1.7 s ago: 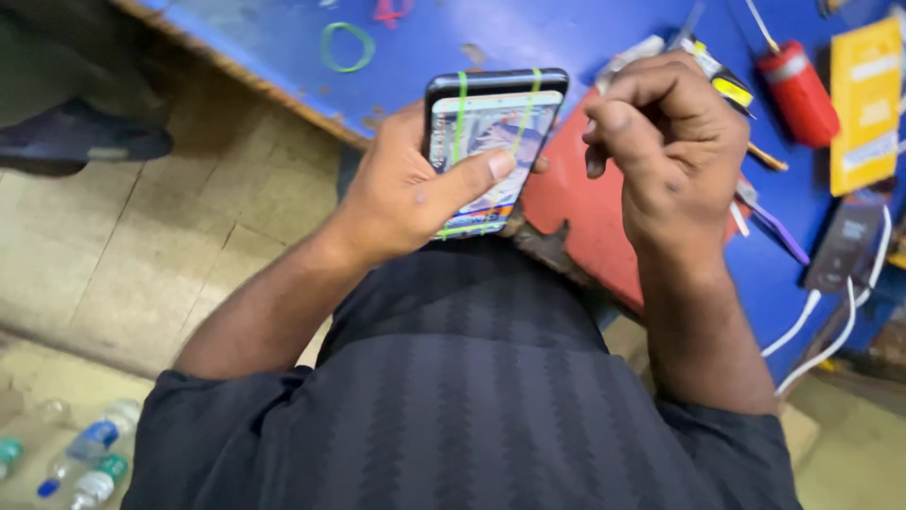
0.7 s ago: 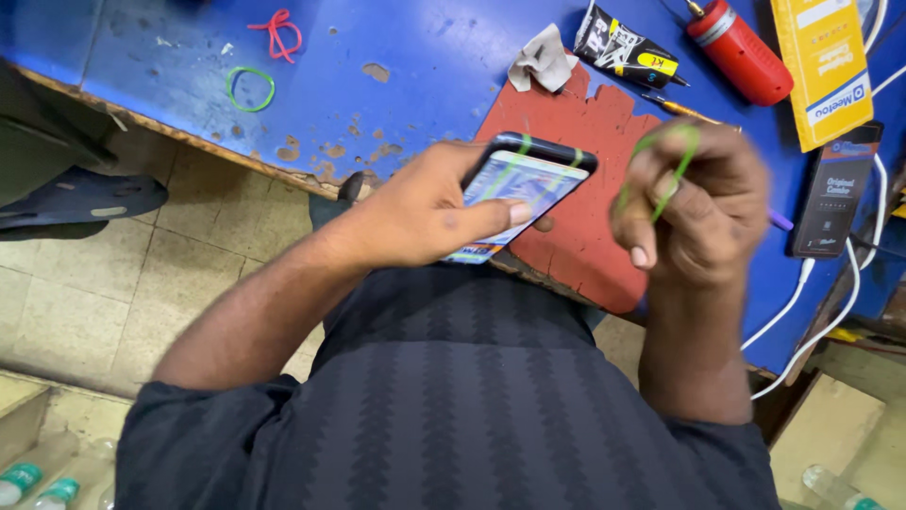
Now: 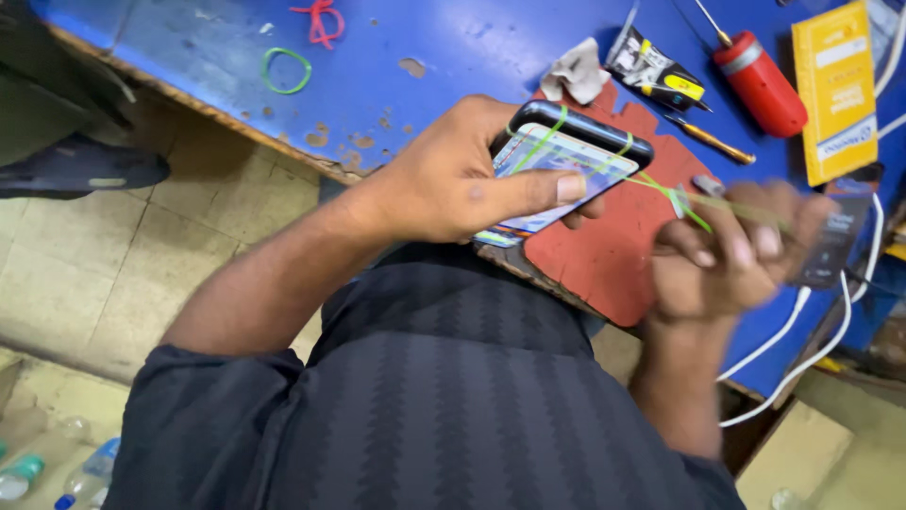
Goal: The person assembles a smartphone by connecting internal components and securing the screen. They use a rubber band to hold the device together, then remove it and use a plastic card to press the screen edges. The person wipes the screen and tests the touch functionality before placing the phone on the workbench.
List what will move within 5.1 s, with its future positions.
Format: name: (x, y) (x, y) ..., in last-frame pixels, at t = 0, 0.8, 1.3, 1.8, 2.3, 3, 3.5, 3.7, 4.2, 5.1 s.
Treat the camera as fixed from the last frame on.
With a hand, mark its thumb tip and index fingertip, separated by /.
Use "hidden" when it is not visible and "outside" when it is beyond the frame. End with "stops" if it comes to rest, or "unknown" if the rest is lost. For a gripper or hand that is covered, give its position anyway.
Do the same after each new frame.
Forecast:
black smartphone with lit screen: (561, 173) (589, 188) (458, 183) (232, 190) (505, 166) (498, 87) (574, 151) (541, 112) (601, 171) (625, 133)
green rubber band: (682, 200) (684, 209) (444, 193) (215, 159) (503, 175) (505, 30) (574, 155) (548, 82) (600, 179) (659, 110)
green rubber band: (286, 71) (286, 71) (286, 71) (298, 54) (564, 140) (673, 182) (547, 191) (656, 184) (577, 223) (574, 159)
left hand: (577, 191)/(601, 172) (594, 210)/(620, 186) (434, 215)/(440, 164) (264, 175)/(241, 107) (490, 190)/(515, 161) (529, 138)/(551, 104) (542, 180)/(539, 159) (569, 176)/(580, 150) (566, 201)/(576, 174) (601, 182)/(621, 101)
right hand: (785, 219)/(732, 242) (795, 224)/(757, 245) (474, 163)/(482, 132) (305, 63)/(308, 59) (532, 165)/(532, 109) (761, 189)/(761, 158) (560, 261)/(567, 241) (799, 203)/(775, 205) (599, 251)/(614, 242) (660, 183)/(710, 154)

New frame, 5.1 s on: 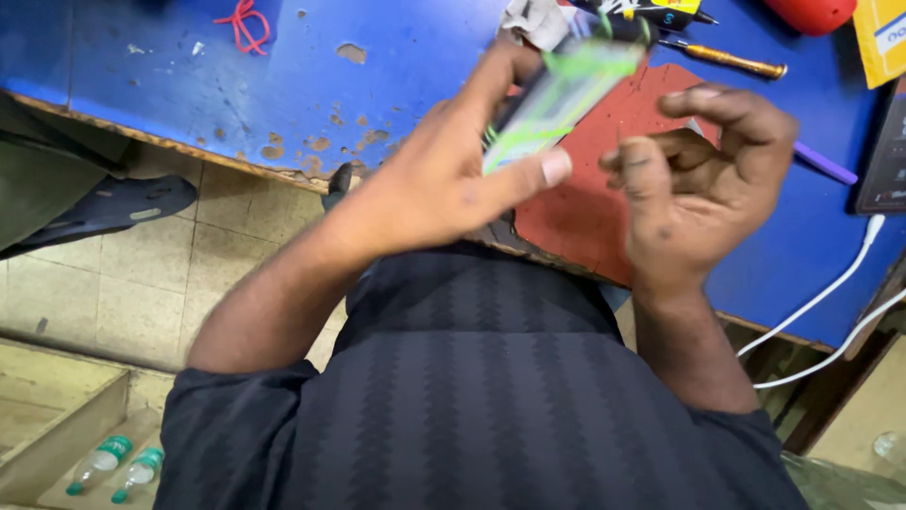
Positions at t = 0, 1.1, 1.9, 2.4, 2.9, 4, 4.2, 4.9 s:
black smartphone with lit screen: (559, 96) (554, 157) (581, 86) (630, 83) (655, 71) (642, 79) stops
green rubber band: (592, 62) (647, 131) (576, 184) (595, 186) (614, 167) (600, 170) (594, 173) (587, 170)
green rubber band: (527, 130) (564, 159) (588, 108) (632, 104) (665, 87) (647, 94) stops
left hand: (541, 158)/(550, 60) (487, 104)/(555, 100) outside/(528, 18) outside (612, 37)/outside (590, 55)/(613, 5) (583, 58)/(613, 4) (593, 50)/outside
right hand: (614, 144)/(667, 99) (699, 107)/(663, 82) (613, 156)/(586, 101) (705, 149)/(622, 71) (681, 145)/(655, 58) (644, 132)/(641, 68) (636, 141)/(639, 73) (621, 154)/(648, 59)

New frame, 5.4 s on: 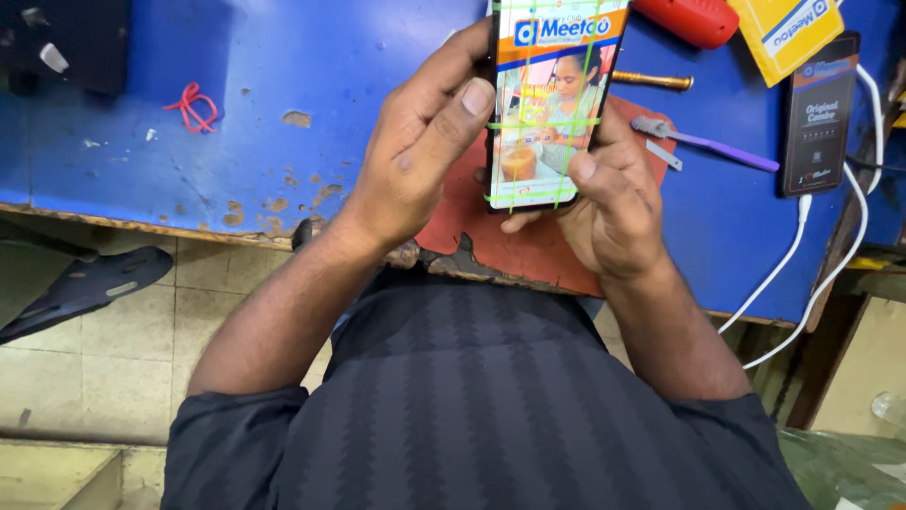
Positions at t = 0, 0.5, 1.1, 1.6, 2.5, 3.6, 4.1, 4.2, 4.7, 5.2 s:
black smartphone with lit screen: (552, 96) (547, 111) (532, 153) outside hidden hidden hidden hidden hidden hidden
green rubber band: (531, 197) (530, 214) (545, 253) (532, 170) outside hidden hidden hidden hidden hidden
green rubber band: (542, 125) (538, 148) (538, 172) hidden hidden hidden hidden hidden hidden hidden
black phone body with silver interior: (818, 116) (818, 116) (818, 116) (818, 116) (818, 116) (818, 116) (818, 116) (818, 116) (846, 97) outside
replacement screen with yellow backing: (818, 116) (818, 116) (818, 116) (818, 116) (818, 116) (818, 116) (818, 116) (818, 116) (847, 97) outside
left hand: (480, 94)/(504, 34) (447, 63)/(497, 1) (431, 81)/(481, 4) (499, 127)/(520, 49) unknown
right hand: (585, 157)/(554, 88) (613, 165)/(542, 94) (630, 146)/(504, 139) outside outside unknown

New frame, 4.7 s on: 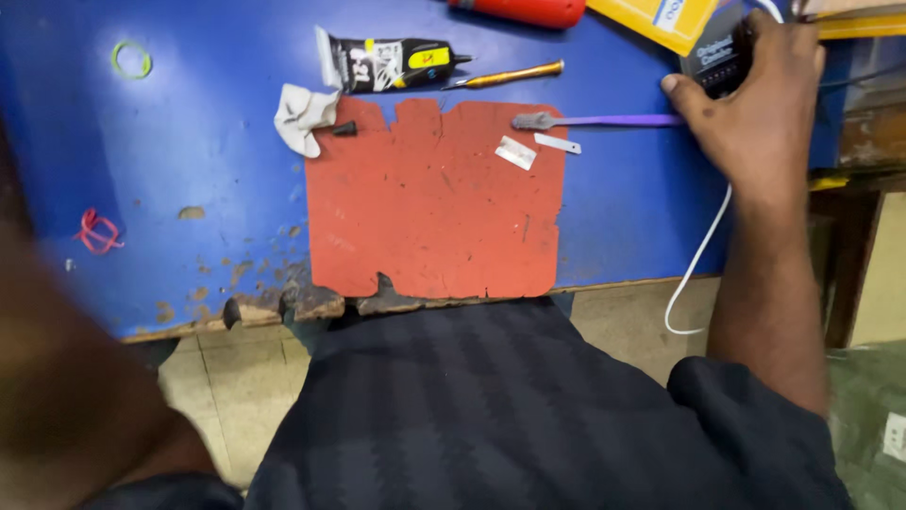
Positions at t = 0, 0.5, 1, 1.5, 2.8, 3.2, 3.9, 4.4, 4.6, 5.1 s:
black phone body with silver interior: (725, 54) (799, 113) (437, 200) (411, 196) (420, 214) (397, 241) (410, 214) stops
replacement screen with yellow backing: (725, 54) (798, 113) (431, 204) (402, 200) (409, 219) (445, 220) (589, 211) (541, 195) stops
black and white glue tube: (388, 62) (388, 62) (388, 62) (388, 62) (388, 62) (388, 62) (438, 89) (523, 118) (443, 196) (452, 187)
left hand: (191, 166)/(133, 97) (367, 259)/(370, 230) (405, 216)/(403, 180) (365, 214)/(359, 179) (323, 218)/(316, 213) (333, 231)/(316, 238) (395, 119)/(388, 115) (425, 126)/(405, 98) (392, 219)/(369, 179) (373, 271)/(368, 245)
right hand: (675, 87)/(753, 20) (741, 175)/(822, 121) (432, 254)/(434, 164) (430, 265)/(430, 166) (449, 273)/(432, 182) (469, 274)/(442, 188) (682, 215)/(705, 166) (597, 200)/(646, 132) (489, 233)/(496, 168) (437, 196)/(462, 176)

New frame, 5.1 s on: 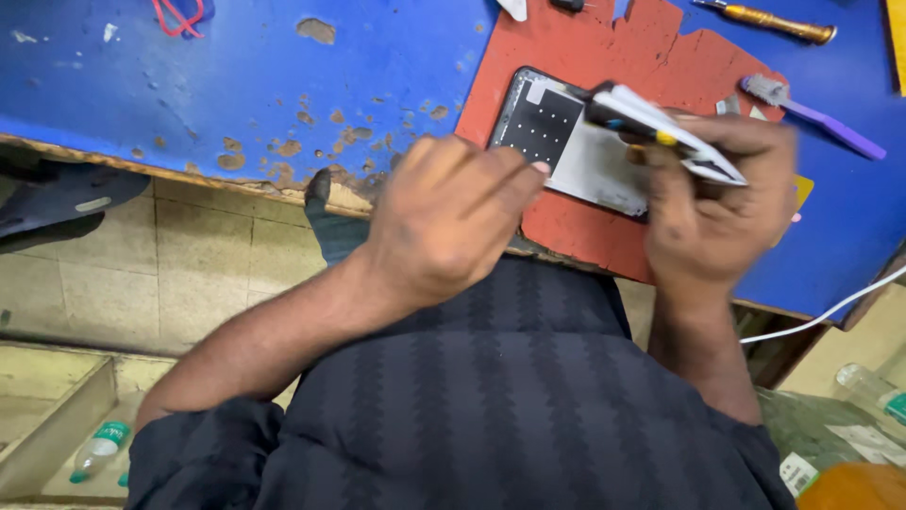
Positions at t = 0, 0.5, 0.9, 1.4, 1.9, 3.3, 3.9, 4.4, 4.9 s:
black and white glue tube: (658, 130) (611, 125) (609, 119) (613, 122) (629, 133) (696, 168) (688, 163) (689, 165) (700, 172)
left hand: (517, 201)/(541, 169) (530, 184)/(549, 150) (540, 180)/(555, 147) (541, 176)/(554, 147) (535, 180)/(556, 139) (543, 183)/(556, 136) (544, 186)/(549, 142) stops
right hand: (652, 137)/(700, 126) (623, 128)/(639, 109) (623, 126)/(635, 101) (634, 124)/(644, 108) (651, 141)/(659, 120) (706, 173)/(725, 155) (707, 163)/(718, 149) (705, 163)/(718, 154) (716, 179)/(729, 162)

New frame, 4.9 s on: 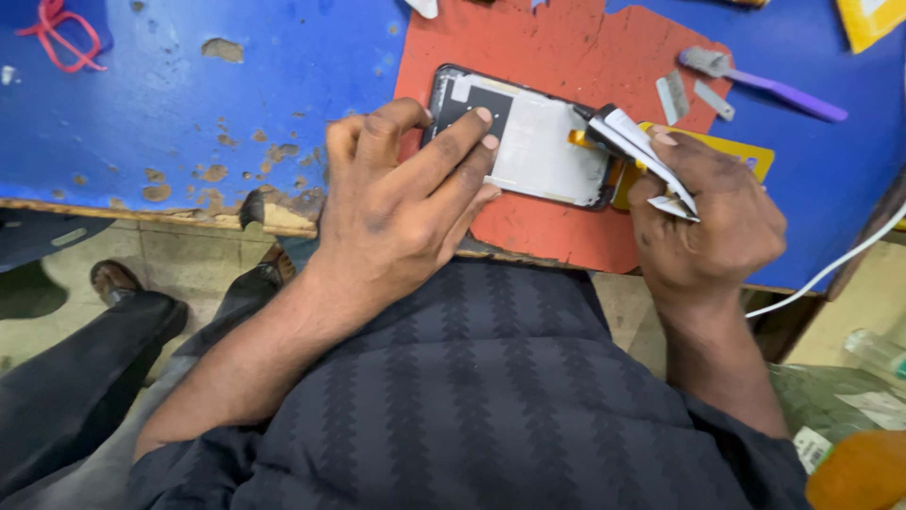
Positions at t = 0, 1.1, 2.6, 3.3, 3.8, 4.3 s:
black and white glue tube: (640, 157) (687, 161) (702, 167) (699, 171) (559, 125) (537, 123)
left hand: (485, 187)/(480, 146) (496, 179)/(497, 133) (497, 178)/(493, 140) (500, 178)/(494, 131) (448, 182)/(434, 138) (439, 175)/(420, 134)
right hand: (662, 161)/(667, 144) (708, 167)/(715, 147) (723, 173)/(732, 155) (715, 185)/(736, 179) (577, 136)/(589, 121) (559, 140)/(563, 115)

